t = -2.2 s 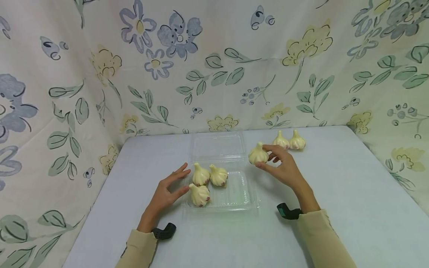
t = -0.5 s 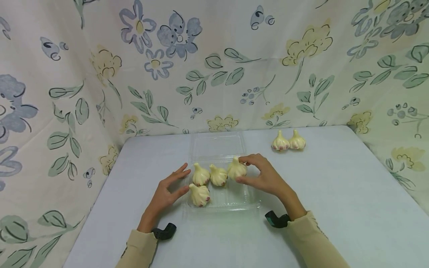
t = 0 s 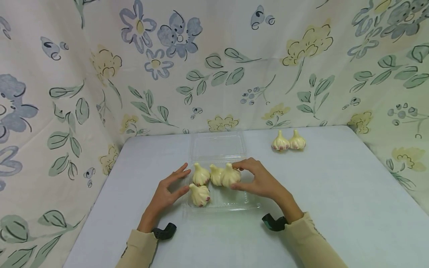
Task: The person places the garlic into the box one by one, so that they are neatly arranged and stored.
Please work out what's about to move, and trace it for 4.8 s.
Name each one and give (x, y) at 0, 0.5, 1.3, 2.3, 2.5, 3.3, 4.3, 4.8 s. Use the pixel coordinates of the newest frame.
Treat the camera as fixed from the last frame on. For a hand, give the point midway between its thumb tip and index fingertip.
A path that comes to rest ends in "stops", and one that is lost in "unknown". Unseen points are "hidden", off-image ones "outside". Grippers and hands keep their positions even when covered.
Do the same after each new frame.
white garlic bulb: (231, 176) (225, 184) (222, 192) (221, 195) stops
right hand: (230, 179) (224, 187) (220, 194) (220, 198) (219, 198) (220, 196) (236, 177) (245, 168)

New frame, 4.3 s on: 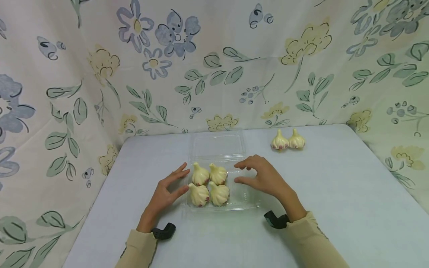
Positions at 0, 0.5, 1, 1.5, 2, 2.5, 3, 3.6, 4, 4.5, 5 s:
right hand: (235, 176) (244, 168) (254, 160) (270, 151) (284, 148) (285, 150) (285, 150) (284, 145) (283, 143) stops

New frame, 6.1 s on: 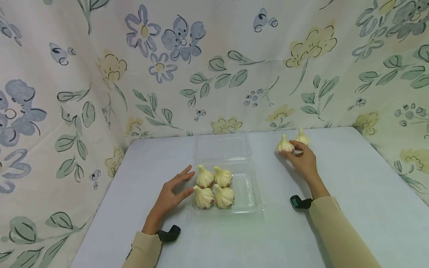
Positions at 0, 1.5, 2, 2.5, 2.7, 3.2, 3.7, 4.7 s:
white garlic bulb: (285, 147) (278, 154) (275, 155) (271, 156) (270, 156) (268, 156) (261, 157) (245, 169)
right hand: (286, 147) (280, 156) (277, 156) (273, 158) (272, 159) (269, 158) (263, 159) (246, 171)

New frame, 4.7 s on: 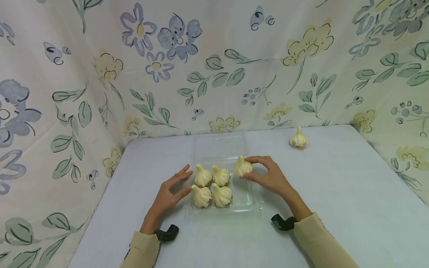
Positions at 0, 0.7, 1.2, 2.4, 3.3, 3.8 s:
white garlic bulb: (243, 167) (240, 171) (240, 174) stops

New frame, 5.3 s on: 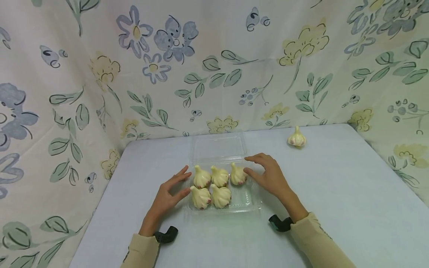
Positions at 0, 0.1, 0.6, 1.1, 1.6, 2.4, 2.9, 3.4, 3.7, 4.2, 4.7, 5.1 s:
right hand: (245, 166) (248, 164) (265, 158) (271, 158) (275, 156) (288, 153) (293, 154) (299, 150) (304, 147) (303, 139) (298, 136) (298, 137)

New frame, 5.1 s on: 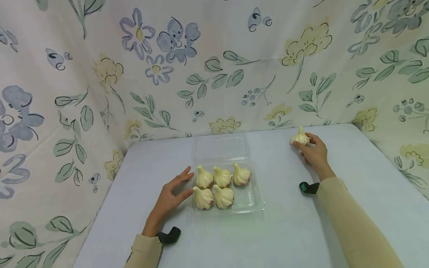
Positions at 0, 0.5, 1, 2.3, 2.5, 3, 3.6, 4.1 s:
white garlic bulb: (300, 138) (301, 139) (298, 144) (292, 150) (290, 150) (286, 150) (277, 152) (272, 153)
right hand: (301, 137) (302, 138) (300, 143) (295, 150) (293, 150) (289, 150) (279, 153) (275, 155)

